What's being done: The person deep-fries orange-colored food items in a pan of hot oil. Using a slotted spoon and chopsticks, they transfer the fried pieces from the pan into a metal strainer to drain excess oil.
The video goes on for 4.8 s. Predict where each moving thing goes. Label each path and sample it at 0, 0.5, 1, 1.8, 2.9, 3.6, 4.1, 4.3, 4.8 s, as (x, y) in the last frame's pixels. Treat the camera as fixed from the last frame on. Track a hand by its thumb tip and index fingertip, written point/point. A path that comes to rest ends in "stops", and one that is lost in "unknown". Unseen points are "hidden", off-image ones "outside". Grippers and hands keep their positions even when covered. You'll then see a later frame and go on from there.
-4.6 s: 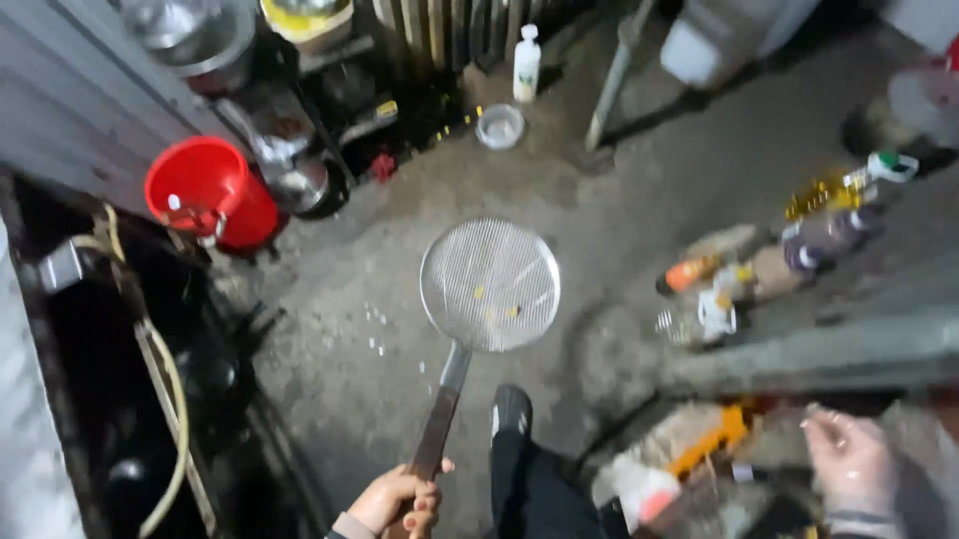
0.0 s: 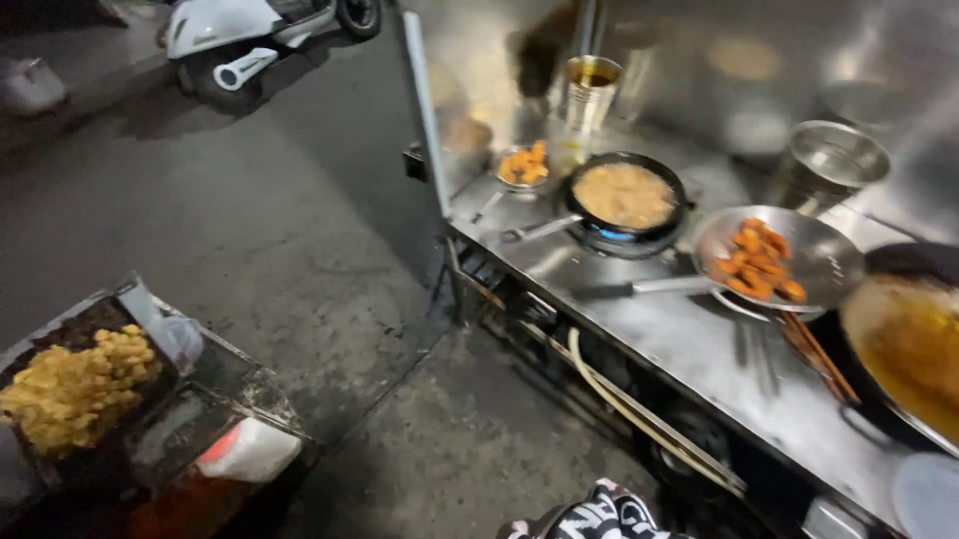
large perforated metal strainer: (767, 262) (767, 262) (767, 262) (767, 262) (792, 204) (762, 269) stops
slotted metal spatula with wooden handle: hidden hidden hidden hidden (790, 281) (937, 328) (735, 200) (655, 168) (615, 170)

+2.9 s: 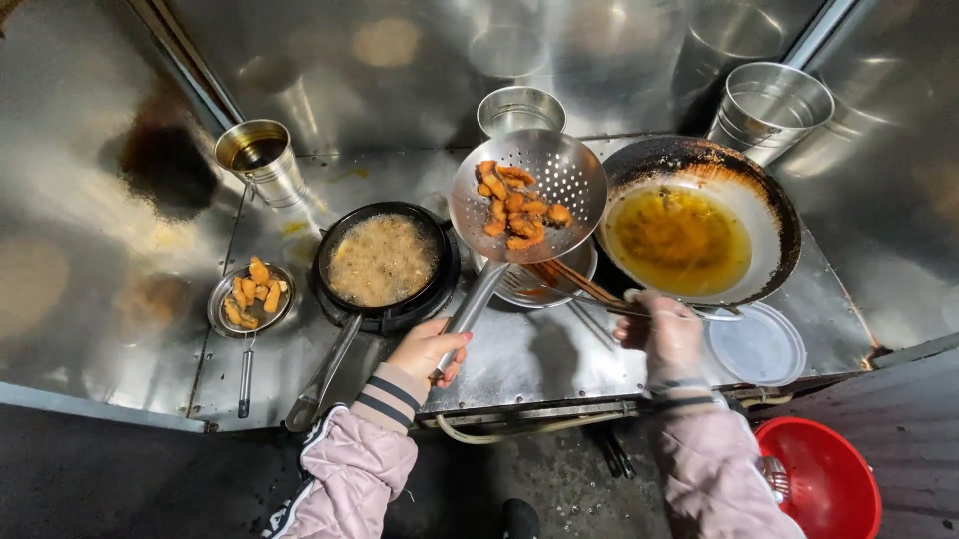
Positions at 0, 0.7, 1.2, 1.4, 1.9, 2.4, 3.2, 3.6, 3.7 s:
large perforated metal strainer: (526, 202) (539, 253) stops
slotted metal spatula with wooden handle: (577, 292) (694, 282) (495, 289) (397, 303) (356, 285) (374, 280) (370, 251) (364, 276) (363, 280)
left hand: (470, 335)/(465, 340) (507, 365)/(504, 369) (467, 399)/(471, 400) (380, 457)/(391, 441) outside outside outside stops
right hand: (635, 292)/(634, 299) (803, 335)/(792, 327) (573, 322)/(568, 329) (435, 328)/(433, 324) (356, 309)/(376, 322) (394, 289)/(397, 289) (394, 279)/(395, 274) (387, 255)/(391, 257) (389, 255)/(394, 262)

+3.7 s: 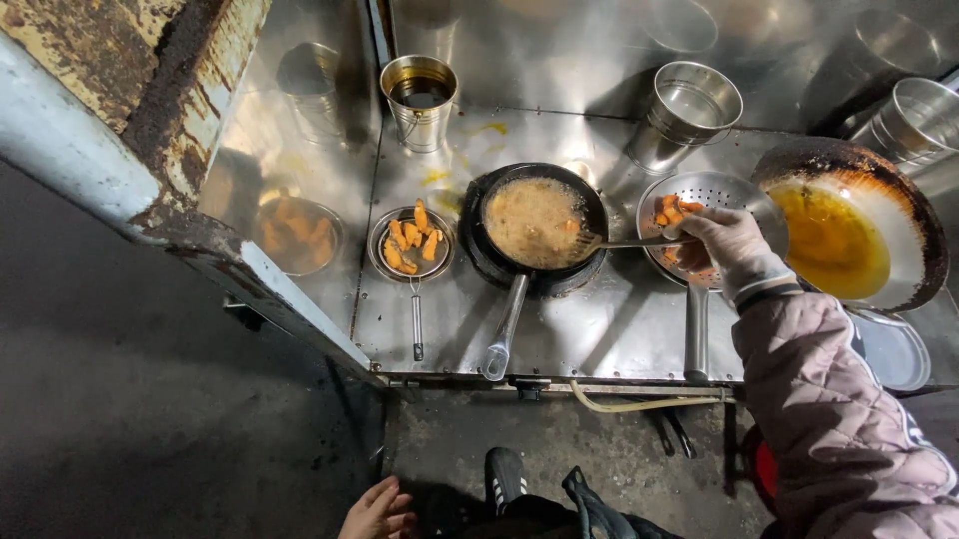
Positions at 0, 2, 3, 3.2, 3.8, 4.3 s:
slotted metal spatula with wooden handle: (629, 243) (612, 231) (599, 241) (596, 242) (622, 223) (617, 219)
left hand: (395, 478)/(395, 482) (413, 498)/(410, 489) (404, 491)/(402, 490) (402, 492)/(401, 493) (402, 488)/(402, 490) (396, 494)/(399, 494)
right hand: (674, 221)/(674, 229) (664, 220)/(674, 205) (650, 235)/(647, 234) (642, 239)/(640, 240) (673, 205)/(676, 207) (661, 173)/(669, 171)

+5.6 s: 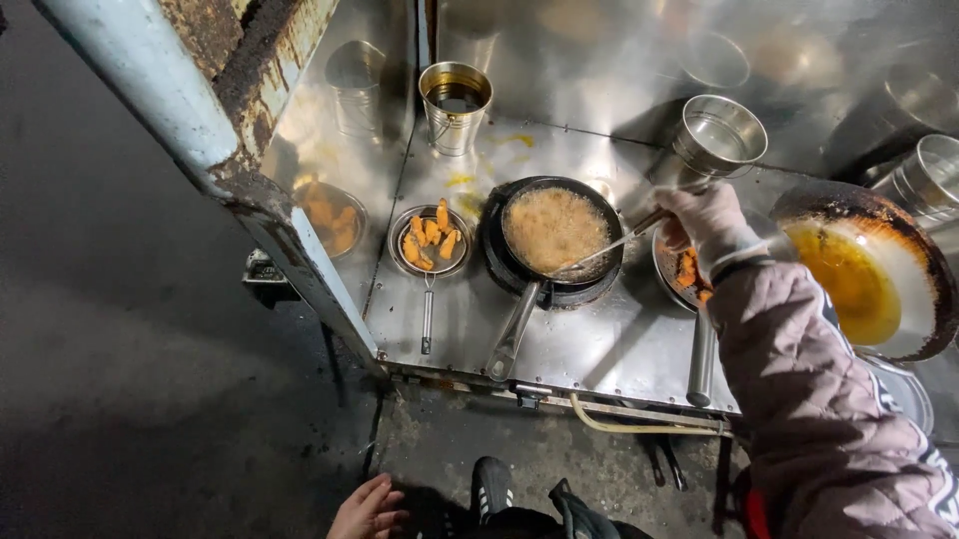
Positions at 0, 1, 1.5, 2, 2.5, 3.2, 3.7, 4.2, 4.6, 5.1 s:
slotted metal spatula with wooden handle: (607, 249) (546, 268) (560, 262) (567, 275) (580, 266) (624, 259) (598, 290) (581, 315) (588, 314) (527, 272)
pair of long wooden chopsticks: (829, 346) (829, 346) (829, 346) (829, 346) (829, 346) (829, 346) (829, 346) (847, 343) outside outside
right hand: (652, 196)/(654, 204) (547, 289)/(547, 289) (562, 297)/(561, 297) (565, 298)/(567, 284) (614, 248)/(603, 264) (628, 343)/(621, 341) (852, 372)/(827, 373) (869, 338)/(849, 338) outside outside

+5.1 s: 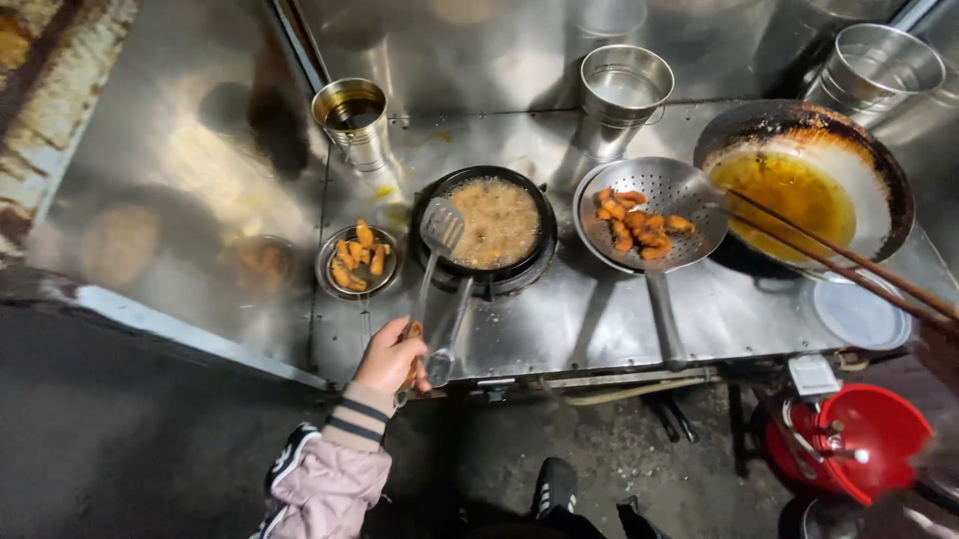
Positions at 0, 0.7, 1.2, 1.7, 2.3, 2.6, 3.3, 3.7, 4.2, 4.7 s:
slotted metal spatula with wooden handle: (426, 280) (408, 270) (415, 259) (415, 258) (406, 246) (412, 241) (415, 251) (423, 257) (417, 247) (422, 242)
pair of long wooden chopsticks: (839, 260) (536, 256) (564, 284) (563, 278) (542, 263) (551, 261) (556, 265) (570, 266) (581, 259) (578, 245)
batch of orange battered food pieces: (491, 222) (491, 222) (491, 222) (491, 222) (474, 221) (475, 221) (481, 219) (482, 223) (474, 221) (469, 216)
left hand: (426, 347)/(419, 322) (401, 332)/(396, 305) (407, 324)/(401, 295) (407, 321)/(401, 292) (404, 300)/(397, 277) (412, 295)/(405, 273) (421, 295)/(411, 275) (431, 297)/(420, 281) (422, 288)/(414, 270) (422, 292)/(412, 273)
right hand: (915, 300)/(934, 314) (561, 224)/(563, 232) (594, 278)/(596, 287) (598, 274)/(594, 283) (589, 284)/(579, 286) (595, 277)/(590, 282) (610, 288)/(598, 291) (625, 286)/(612, 289) (618, 249)/(622, 260) (621, 228)/(626, 235)

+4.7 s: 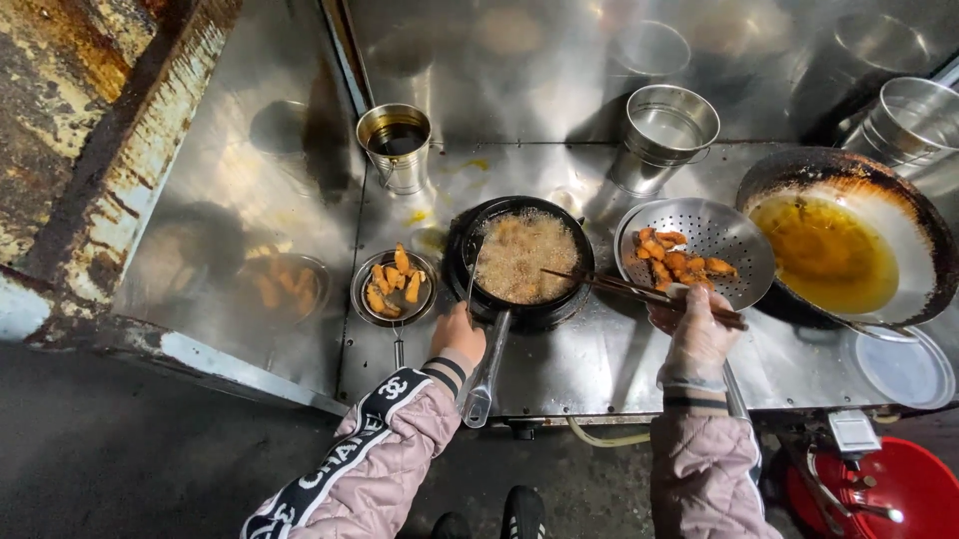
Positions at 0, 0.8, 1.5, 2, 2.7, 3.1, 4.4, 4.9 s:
slotted metal spatula with wooden handle: (474, 277) (469, 276) (469, 274) (469, 278) (468, 272) (468, 285) (525, 278) (537, 306)
pair of long wooden chopsticks: (641, 293) (623, 262) (644, 318) (655, 317) (598, 310) (595, 311) (630, 299) (597, 287)
batch of orange battered food pieces: (526, 256) (526, 256) (526, 256) (526, 256) (520, 257) (519, 252) (554, 231) (531, 251)
left hand: (472, 329)/(460, 307) (465, 323)/(458, 299) (467, 316)/(460, 295) (466, 318)/(457, 298) (464, 318)/(454, 299) (464, 332)/(456, 308) (529, 340)/(522, 321) (538, 343)/(539, 344)
right hand: (694, 282)/(697, 288) (650, 243)/(653, 245) (683, 323)/(684, 331) (674, 312)/(683, 319) (626, 324)/(625, 324) (619, 316)/(619, 319) (662, 307)/(658, 305) (604, 277)/(606, 280)

